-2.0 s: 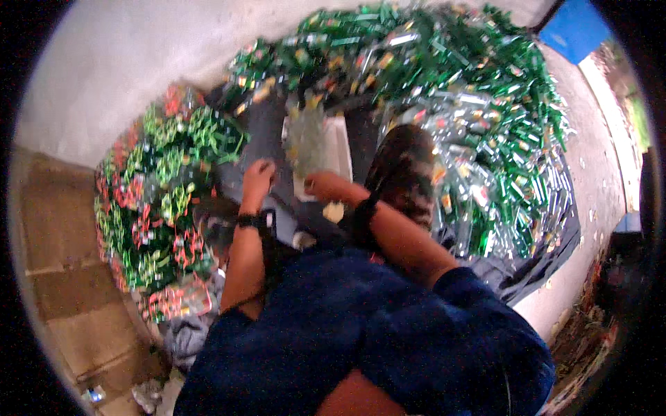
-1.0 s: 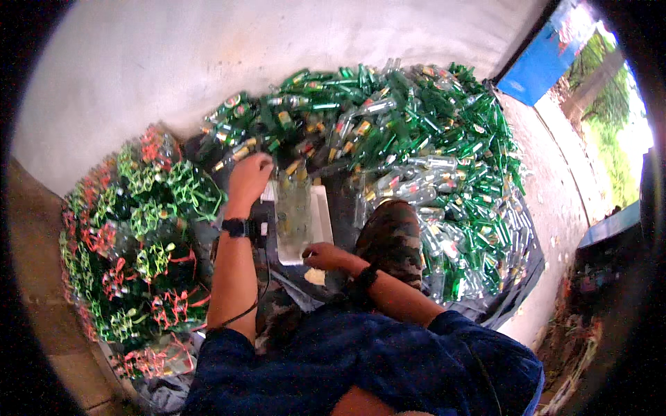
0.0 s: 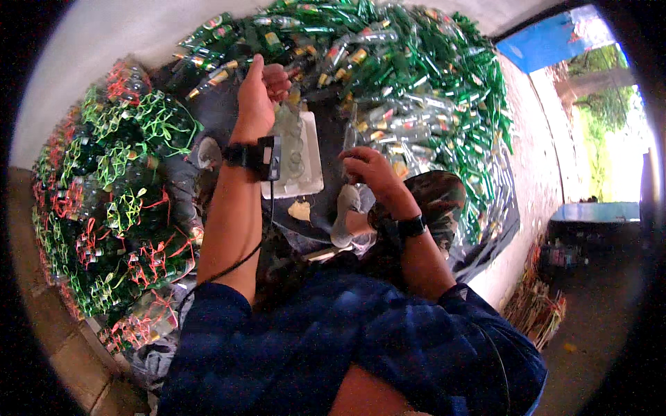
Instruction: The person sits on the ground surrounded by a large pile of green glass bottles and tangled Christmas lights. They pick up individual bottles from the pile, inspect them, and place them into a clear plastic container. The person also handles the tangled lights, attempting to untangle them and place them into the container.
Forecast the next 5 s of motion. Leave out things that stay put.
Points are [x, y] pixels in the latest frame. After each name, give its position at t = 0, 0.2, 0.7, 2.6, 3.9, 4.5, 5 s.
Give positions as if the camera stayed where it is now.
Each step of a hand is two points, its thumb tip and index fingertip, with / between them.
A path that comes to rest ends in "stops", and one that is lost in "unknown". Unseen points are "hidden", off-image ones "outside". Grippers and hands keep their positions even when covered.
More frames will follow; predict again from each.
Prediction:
clear glass bottle: hidden hidden hidden hidden [338, 143] [315, 149] [309, 153]
left hand: [257, 57]/[280, 65] [266, 50]/[282, 59] [246, 59]/[255, 65] [290, 41]/[277, 51] [292, 49]/[280, 61] [287, 57]/[279, 55] [290, 63]/[282, 62]
right hand: [347, 162]/[341, 160] [387, 154]/[381, 150] [409, 139]/[403, 135] [400, 124]/[402, 126] [348, 137]/[355, 132] [325, 149]/[330, 141] [318, 154]/[323, 145]

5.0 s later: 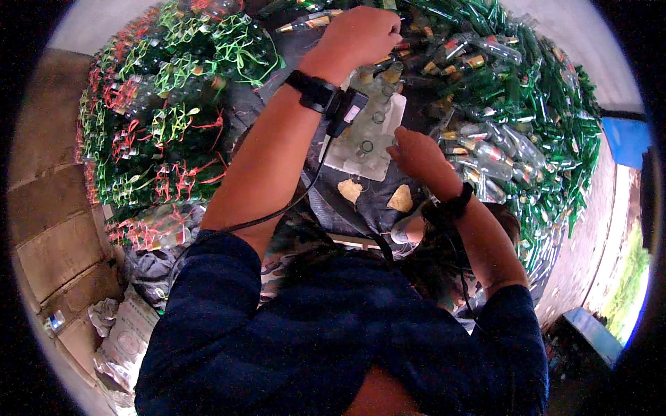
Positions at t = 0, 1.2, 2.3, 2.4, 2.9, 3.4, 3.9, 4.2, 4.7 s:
clear glass bottle: hidden hidden hidden hidden hidden hidden [477, 149] [487, 97] [425, 130]
left hand: [400, 38]/[391, 33] [381, 57]/[380, 48] [392, 58]/[388, 48] [392, 58]/[386, 47] [386, 60]/[384, 50] [393, 63]/[392, 51] [402, 59]/[396, 51] [400, 63]/[393, 51] [394, 60]/[391, 49]
right hand: [392, 149]/[402, 141] [499, 128]/[500, 130] [482, 148]/[483, 149] [471, 148]/[469, 153] [444, 163]/[448, 165] [463, 155]/[461, 153] [479, 152]/[477, 160] [491, 130]/[492, 142] [434, 140]/[446, 138]

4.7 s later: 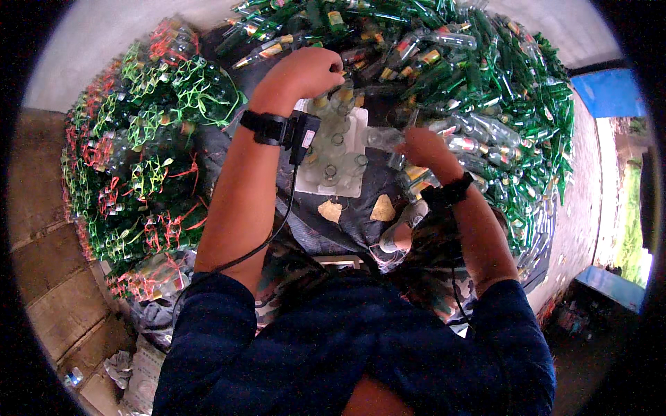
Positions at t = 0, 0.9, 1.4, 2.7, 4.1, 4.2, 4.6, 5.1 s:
clear glass bottle: [387, 139] [356, 140] [352, 135] [357, 137] stops
clear glass bottle: hidden hidden hidden hidden hidden hidden [457, 207] [462, 192]
left hand: [340, 80]/[336, 68] [342, 85]/[339, 74] [340, 88]/[336, 76] [288, 76]/[283, 68] [299, 76]/[298, 65] [300, 76]/[298, 65] [304, 79]/[303, 69] [316, 79]/[314, 68]
right hand: [399, 146]/[412, 142] [363, 141]/[372, 132] [362, 138]/[365, 128] [445, 139]/[450, 126] [468, 189]/[467, 195] [470, 191]/[469, 196] [479, 194]/[476, 195] [484, 195]/[481, 189]

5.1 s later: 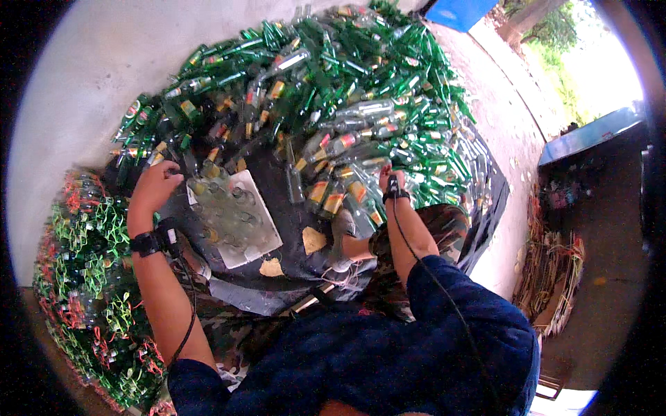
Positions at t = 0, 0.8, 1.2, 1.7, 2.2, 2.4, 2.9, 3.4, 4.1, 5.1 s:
clear glass bottle: [370, 181] [281, 107] [245, 166] [230, 183] [229, 185] [229, 185] hidden hidden hidden hidden
red plastic tying strap: hidden hidden hidden hidden hidden hidden hidden [263, 389] [273, 383] [244, 374]
left hand: [177, 180]/[174, 172] [177, 175]/[173, 166] [176, 179]/[173, 170] [177, 184]/[172, 175] [154, 187]/[152, 178] [102, 255]/[100, 243] [261, 372]/[259, 373] [288, 360]/[285, 357] [288, 366]/[288, 367] [232, 369]/[232, 365]
right hand: [390, 170]/[385, 167] [317, 105]/[324, 118] [248, 149]/[256, 141] [230, 174]/[236, 164] [230, 164]/[235, 152] [246, 157]/[249, 154] [249, 157]/[249, 158] [278, 138]/[275, 131] [273, 160]/[282, 162] [267, 166]/[271, 168]

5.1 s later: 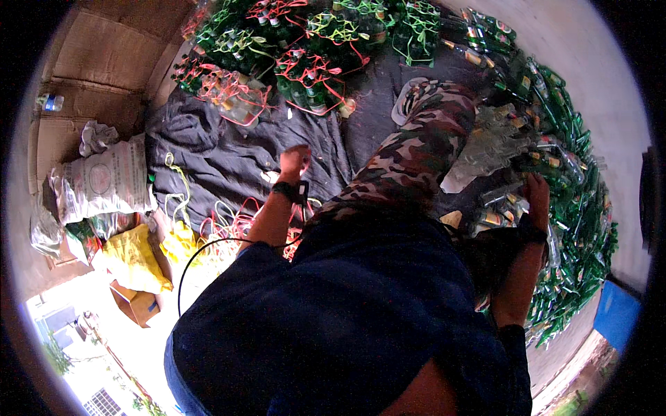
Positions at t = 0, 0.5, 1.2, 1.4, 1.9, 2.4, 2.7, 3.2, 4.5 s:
red plastic tying strap: [305, 170] [357, 64] [444, 39] [467, 64] [483, 86] [466, 105] [457, 111] [464, 123] [480, 119]
left hand: [307, 155]/[311, 155] [349, 43]/[347, 25] [445, 25]/[440, 23] [471, 55]/[462, 51] [387, 81]/[390, 82] [317, 50]/[320, 54] [324, 38]/[318, 38] [347, 80]/[340, 60] [437, 55]/[429, 53]
right hand: [530, 174]/[528, 177] [534, 171]/[532, 170] [529, 142]/[525, 131] [483, 118]/[480, 84] [571, 138]/[565, 125] [595, 243]/[593, 247] [590, 249]/[592, 244] [594, 187]/[584, 175] [505, 182]/[499, 181]

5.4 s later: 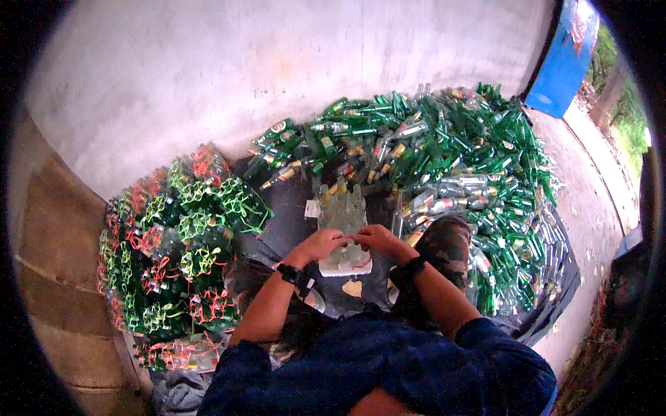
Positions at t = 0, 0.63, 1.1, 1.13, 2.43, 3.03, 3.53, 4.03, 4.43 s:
red plastic tying strap: [350, 238] [349, 228] [342, 217] [342, 217] [367, 199] [374, 223] [368, 230] [321, 226] [322, 227]
left hand: [348, 239]/[344, 243] [315, 224]/[312, 225] [299, 216]/[297, 212] [299, 216]/[298, 212] [316, 203]/[319, 210] [312, 229]/[314, 224] [312, 254]/[315, 252] [316, 240]/[317, 242] [317, 240]/[317, 237]
right hand: [355, 238]/[357, 244] [390, 231]/[389, 236] [391, 222]/[390, 229] [392, 221]/[390, 227] [372, 202]/[372, 206] [372, 239]/[372, 239] [373, 252]/[373, 254] [382, 267]/[378, 264] [378, 279]/[375, 278]

